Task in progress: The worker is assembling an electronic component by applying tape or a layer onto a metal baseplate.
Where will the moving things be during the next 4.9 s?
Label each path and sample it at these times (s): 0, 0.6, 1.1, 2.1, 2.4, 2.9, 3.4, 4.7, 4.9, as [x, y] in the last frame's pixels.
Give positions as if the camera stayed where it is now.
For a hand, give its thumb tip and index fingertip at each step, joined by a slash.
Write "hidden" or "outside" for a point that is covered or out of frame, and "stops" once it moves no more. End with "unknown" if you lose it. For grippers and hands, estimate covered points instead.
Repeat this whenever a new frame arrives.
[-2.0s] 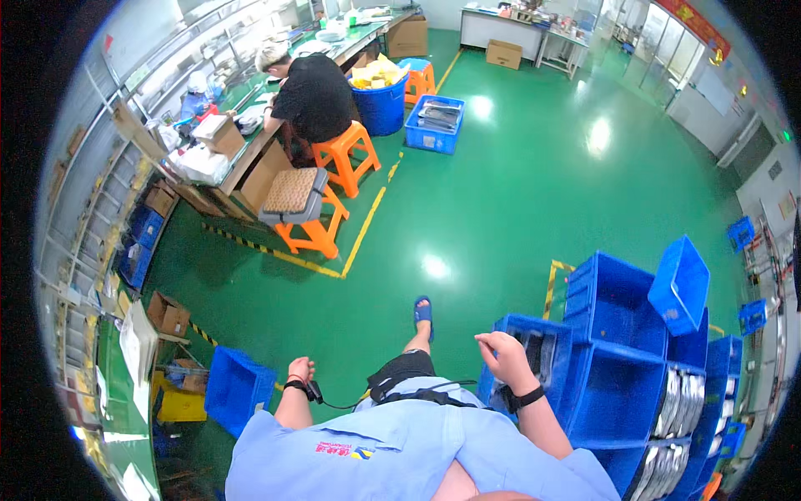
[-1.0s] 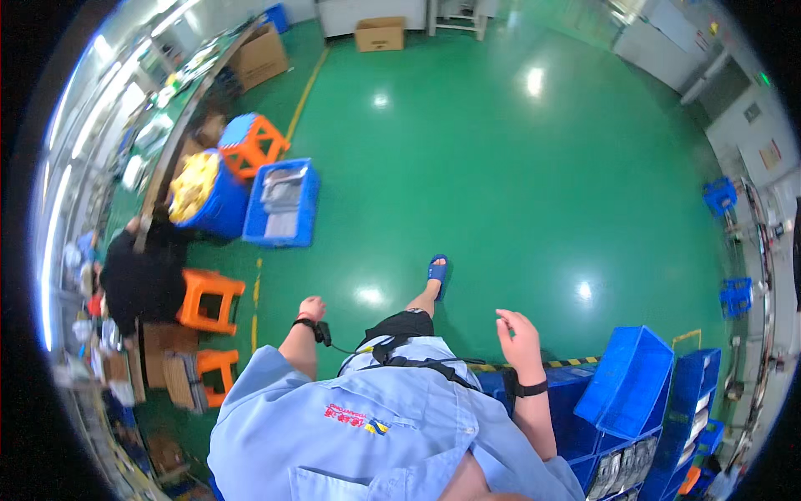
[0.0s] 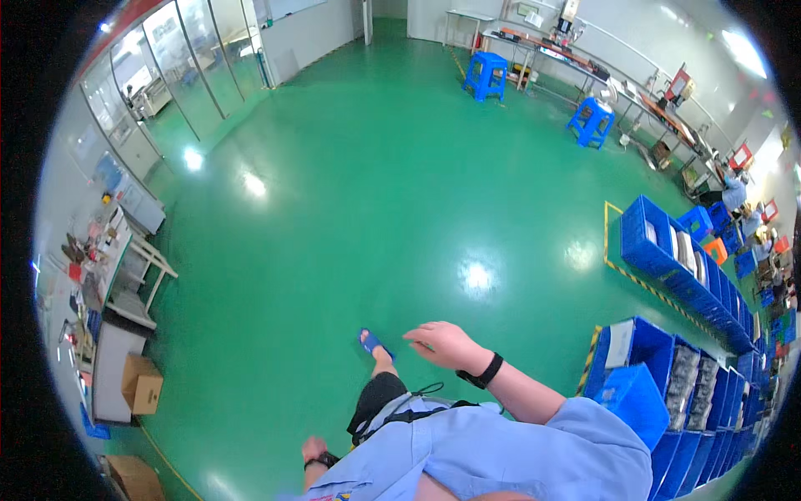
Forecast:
left hand: [317, 435]/[316, 436] [248, 145]/[250, 148] [269, 41]/[271, 37] [371, 2]/[372, 1] outside outside outside stops
right hand: [419, 348]/[414, 341] [407, 146]/[407, 147] [364, 55]/[364, 56] [367, 16]/[366, 15] [375, 8]/[375, 8] outside outside outside outside

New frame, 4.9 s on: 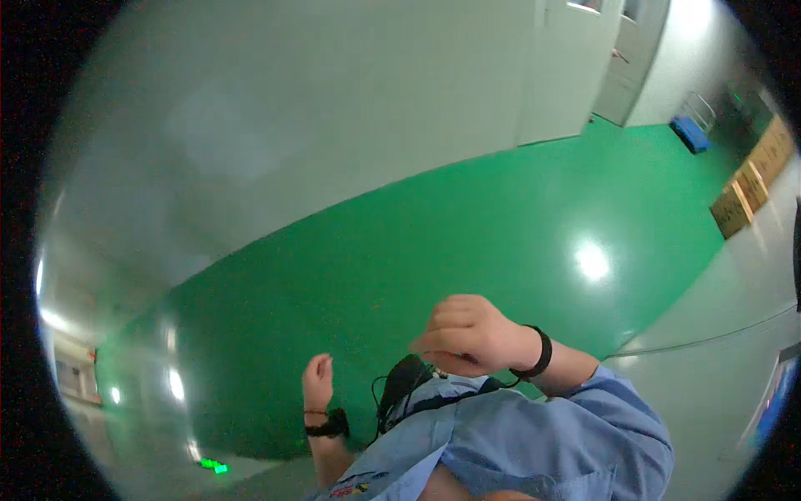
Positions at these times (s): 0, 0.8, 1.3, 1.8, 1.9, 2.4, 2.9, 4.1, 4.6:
left hand: [329, 362]/[328, 358] [575, 187]/[572, 190] [676, 173]/[675, 177] [742, 161]/[742, 164] [735, 153]/[735, 156] [680, 90]/[679, 91] [653, 35]/[641, 29] [581, 1]/[581, 3] outside/[546, 0]
right hand: [429, 351]/[421, 348] [672, 229]/[673, 222] [741, 186]/[741, 182] [771, 195]/[770, 195] [768, 187]/[767, 186] [721, 89]/[721, 86] [697, 70]/[696, 70] outside outside

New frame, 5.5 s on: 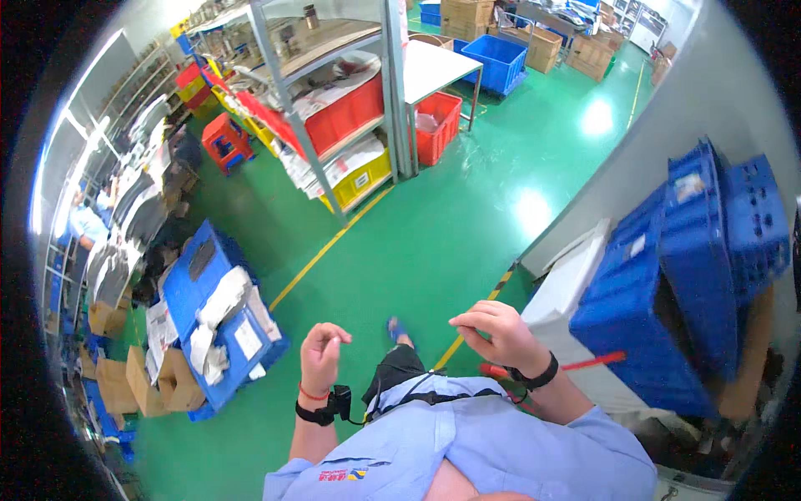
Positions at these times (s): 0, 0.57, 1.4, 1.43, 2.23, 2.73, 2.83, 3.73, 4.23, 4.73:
left hand: [337, 339]/[338, 339] [466, 83]/[469, 86] [524, 21]/[523, 24] [530, 21]/[529, 23] [541, 12]/[542, 14] [546, 3]/[546, 5] [541, 2]/[542, 4] outside outside outside
right hand: [467, 331]/[460, 324] [544, 134]/[543, 130] [563, 40]/[561, 38] [567, 41]/[566, 39] [568, 13]/[567, 13] [571, 7]/[570, 7] [566, 4]/[564, 4] outside outside outside

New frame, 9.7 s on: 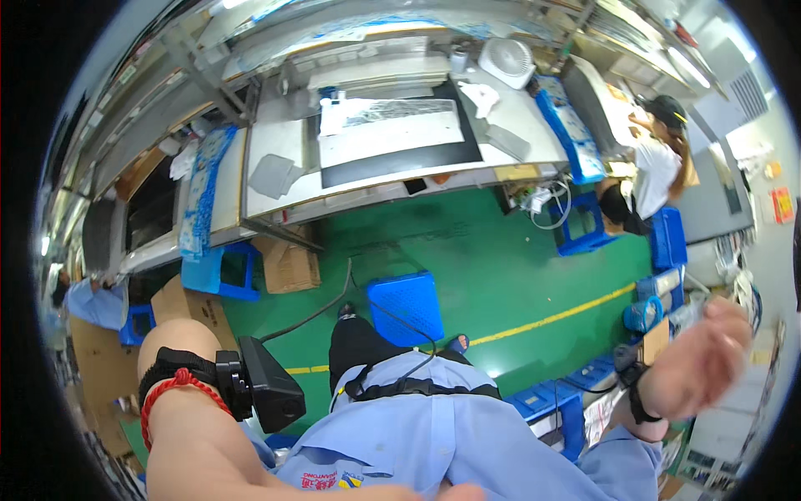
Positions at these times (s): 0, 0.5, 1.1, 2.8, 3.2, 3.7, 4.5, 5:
brown cake in clear plastic tray: [441, 179] hidden hidden hidden [445, 203] [440, 223] [452, 222] [447, 217]
left hand: outside [139, 238]/[123, 215] [368, 191]/[373, 185] [421, 211]/[425, 213] [410, 197]/[417, 203] [410, 199]/[424, 208] [410, 204]/[423, 204] [405, 214]/[428, 217]
right hand: [703, 389]/[723, 351] [449, 122]/[433, 104] [440, 180]/[432, 176] [434, 190]/[445, 178] [443, 207]/[455, 191] [446, 227]/[448, 199] [463, 201]/[457, 196] [459, 199]/[454, 190]

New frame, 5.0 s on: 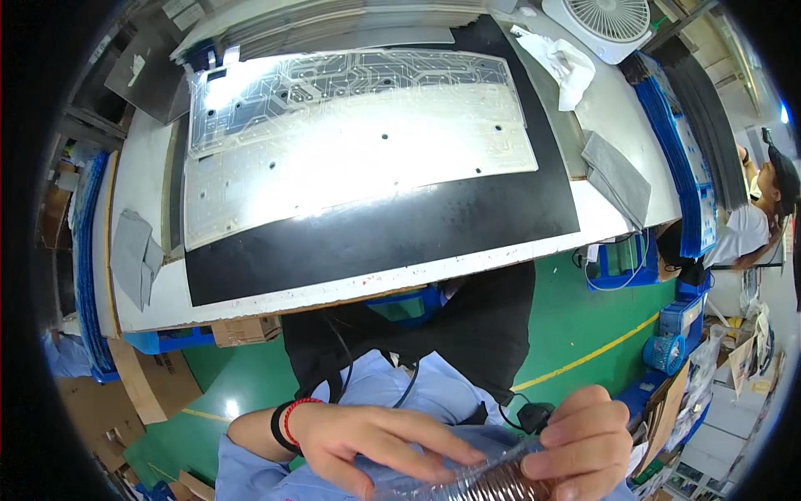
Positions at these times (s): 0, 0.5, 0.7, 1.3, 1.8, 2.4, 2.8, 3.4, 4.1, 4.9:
brown cake in clear plastic tray: [498, 481] [484, 494] [488, 488] [480, 292] hidden hidden hidden hidden hidden hidden
left hand: [377, 498]/[445, 485] outside [364, 500]/[442, 495] [313, 358]/[351, 330] [363, 394]/[381, 371] [371, 372]/[390, 361] [364, 371]/[378, 357] [372, 363]/[390, 350] [325, 356]/[335, 338] [275, 354]/[275, 349]
right hand: [554, 495]/[551, 489] outside outside [487, 320]/[504, 275] [441, 253]/[457, 229] [588, 177]/[592, 164] [585, 154]/[586, 152] [621, 305]/[622, 296] [497, 308]/[522, 294] [544, 285]/[526, 284]

